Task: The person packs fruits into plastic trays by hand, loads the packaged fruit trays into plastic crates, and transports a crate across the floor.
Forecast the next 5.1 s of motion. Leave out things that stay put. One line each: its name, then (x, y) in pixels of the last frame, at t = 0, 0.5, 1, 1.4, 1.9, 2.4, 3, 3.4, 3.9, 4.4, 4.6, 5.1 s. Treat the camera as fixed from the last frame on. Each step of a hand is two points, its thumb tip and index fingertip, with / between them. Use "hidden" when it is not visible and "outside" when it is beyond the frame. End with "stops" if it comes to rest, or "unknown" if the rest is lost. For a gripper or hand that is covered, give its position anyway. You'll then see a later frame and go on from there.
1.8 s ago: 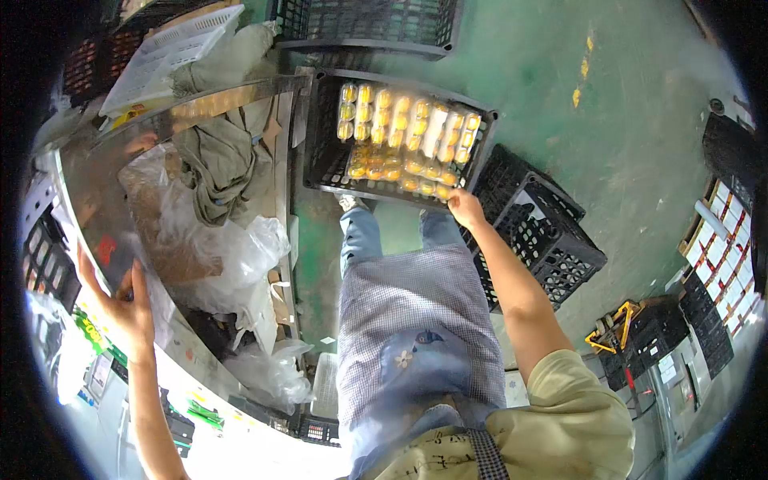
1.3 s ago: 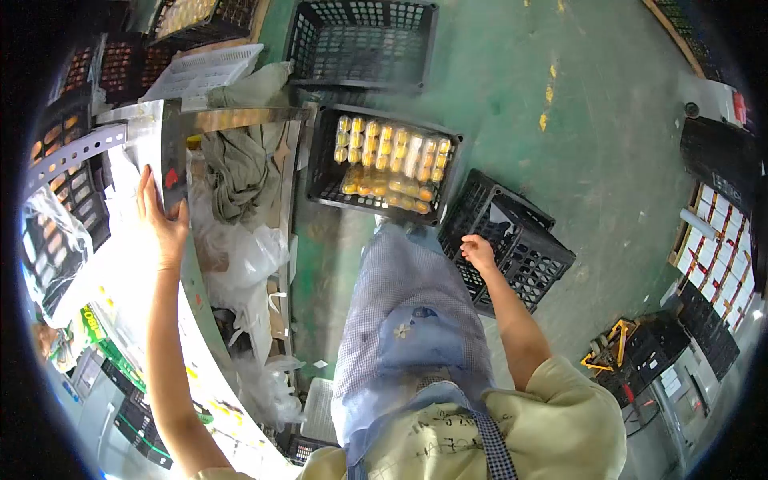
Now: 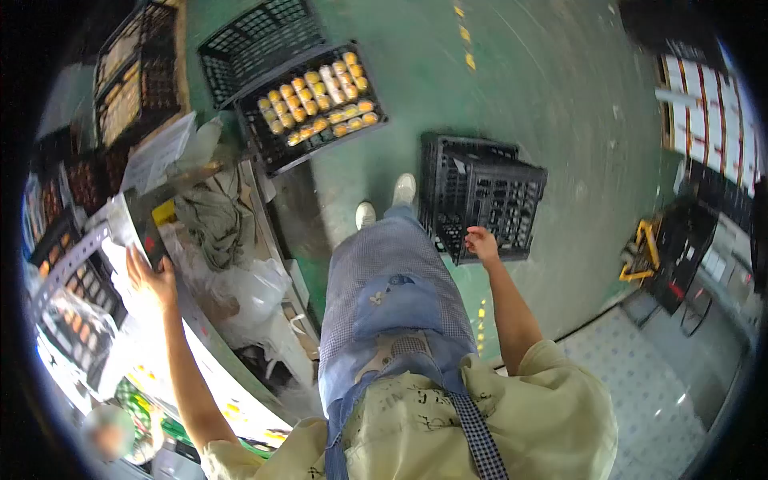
nested empty black plastic crates: (482, 198) (482, 198) (482, 202) (460, 203) (368, 213) (351, 214) (331, 204) (331, 204) (331, 204) (331, 204) (331, 204) hidden
left hand: (159, 258)/(133, 245) (339, 241)/(315, 224) (473, 238)/(455, 232) (436, 242)/(425, 240) (348, 262)/(348, 264) (326, 263)/(324, 263) (366, 311)/(363, 312) (376, 308)/(370, 308) (616, 108)/(611, 111) unknown
right hand: (468, 236)/(467, 230) (505, 262)/(505, 258) (523, 237)/(524, 235) (504, 240)/(509, 236) (427, 238)/(429, 241) (403, 239)/(405, 243) (504, 296)/(503, 298) (556, 266)/(556, 271) (660, 101)/(644, 89) unknown

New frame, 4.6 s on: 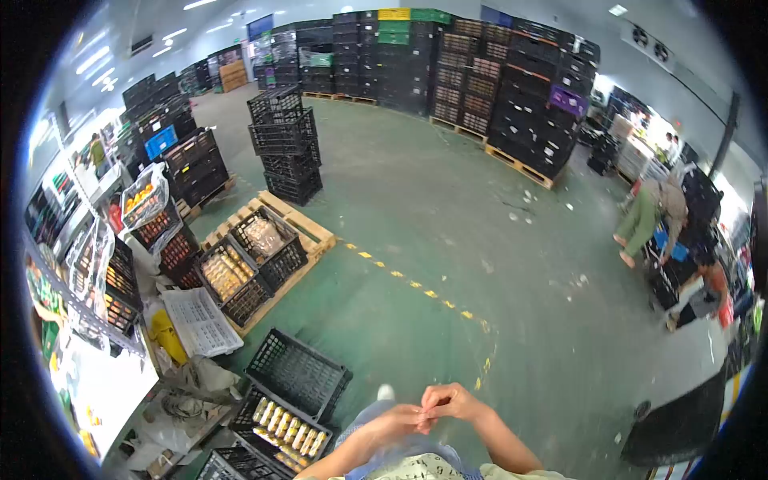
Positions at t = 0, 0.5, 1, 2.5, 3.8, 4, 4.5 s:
left hand: (420, 414)/(430, 418) (442, 211)/(445, 219) (451, 136)/(454, 141) (452, 84)/(451, 83) (450, 70)/(450, 71) (448, 69)/(449, 70) (443, 64)/(444, 66)
right hand: (427, 413)/(425, 410) (446, 217)/(444, 217) (453, 136)/(451, 137) (454, 83)/(454, 83) (450, 71)/(449, 71) (449, 69)/(448, 69) (443, 65)/(443, 65)

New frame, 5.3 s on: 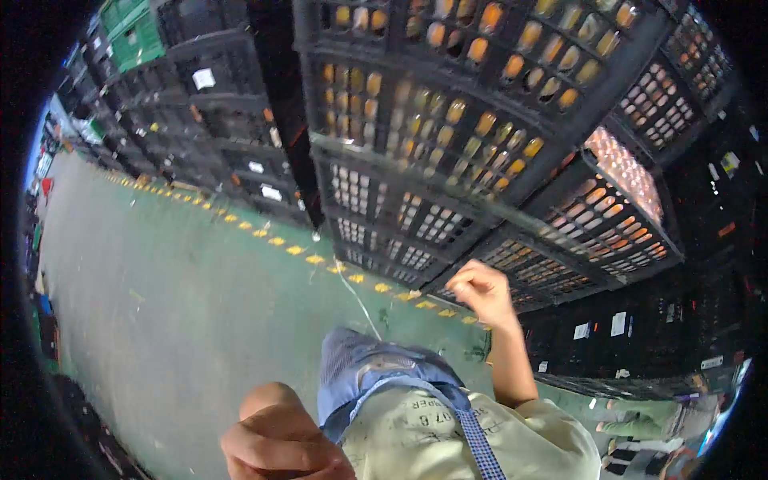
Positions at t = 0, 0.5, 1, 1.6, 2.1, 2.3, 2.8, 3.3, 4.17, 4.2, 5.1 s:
black crate full of packaged orange fruit: (480, 48) (480, 48) (473, 28) (467, 39) (470, 43) (472, 49) (470, 50) outside outside outside outside
left hand: outside (212, 201)/(212, 155) outside outside outside outside outside outside (322, 12)/outside (323, 8)/outside (304, 9)/(314, 5)
right hand: (454, 286)/(452, 286) (620, 120)/(619, 112) (642, 73)/(641, 77) (624, 43)/(638, 45) (613, 43)/(637, 45) (614, 30)/(635, 31) (617, 42)/(639, 48) unknown

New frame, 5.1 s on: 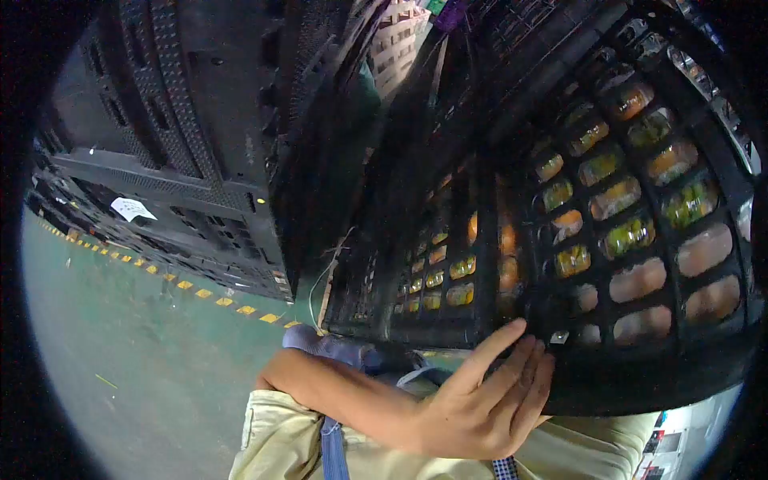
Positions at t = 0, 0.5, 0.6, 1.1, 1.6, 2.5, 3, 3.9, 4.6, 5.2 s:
black crate full of packaged orange fruit: (624, 228) (698, 289) (705, 260) (684, 325) (701, 331) (696, 378) (719, 367) (711, 370) (688, 390) hidden
left hand: (541, 407)/(538, 364) (605, 424)/(598, 384) (620, 416)/(641, 373) (639, 407)/(642, 403) (643, 403)/(629, 388) (637, 402)/(635, 360) unknown

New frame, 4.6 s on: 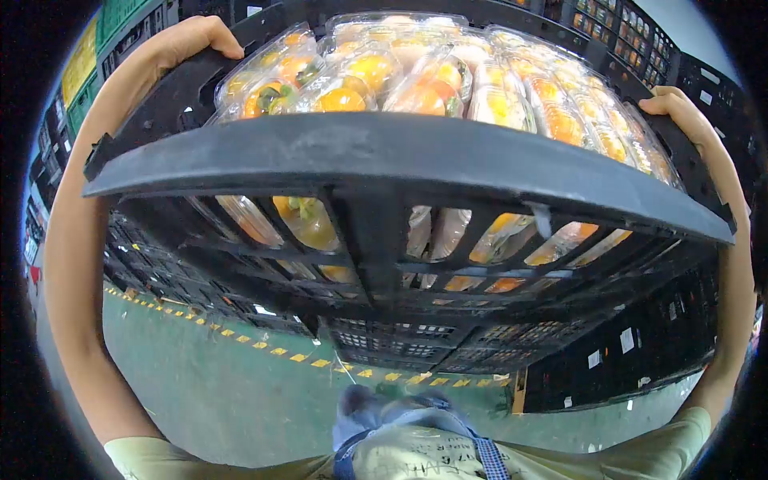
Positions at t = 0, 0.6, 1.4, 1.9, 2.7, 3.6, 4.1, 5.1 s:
black crate full of packaged orange fruit: (408, 168) (459, 304) outside outside outside outside outside hidden
left hand: (232, 50)/(226, 59) (120, 127)/(147, 92) outside (614, 448)/(619, 444) (666, 446)/(665, 446) (657, 442)/(659, 448) unknown
right hand: (644, 99)/(644, 98) (742, 292)/(746, 267) unknown

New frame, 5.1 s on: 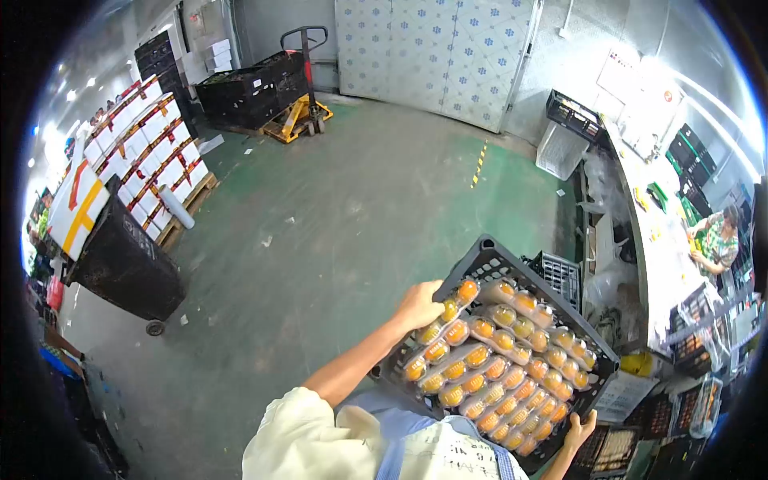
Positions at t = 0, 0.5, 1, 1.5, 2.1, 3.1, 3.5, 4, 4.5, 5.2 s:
black crate full of packaged orange fruit: (502, 358) (519, 302) (517, 309) (516, 311) (511, 331) (517, 342) (508, 352) stops
left hand: (442, 307)/(447, 287) (460, 243)/(466, 232) (485, 224)/(495, 221) (508, 225)/(522, 226) (575, 267)/(582, 276) (585, 310)/(590, 325) (579, 326)/(581, 338) (584, 313)/(598, 315) (506, 231)/(514, 228) (509, 203)/(510, 205)
right hand: (577, 413)/(584, 409) (598, 342)/(602, 340) (570, 380)/(576, 378) (529, 389)/(537, 391) (428, 377)/(419, 401) (424, 350)/(422, 360) (423, 357)/(418, 363) (429, 352)/(419, 367) (436, 348)/(423, 356) (529, 257)/(533, 258)

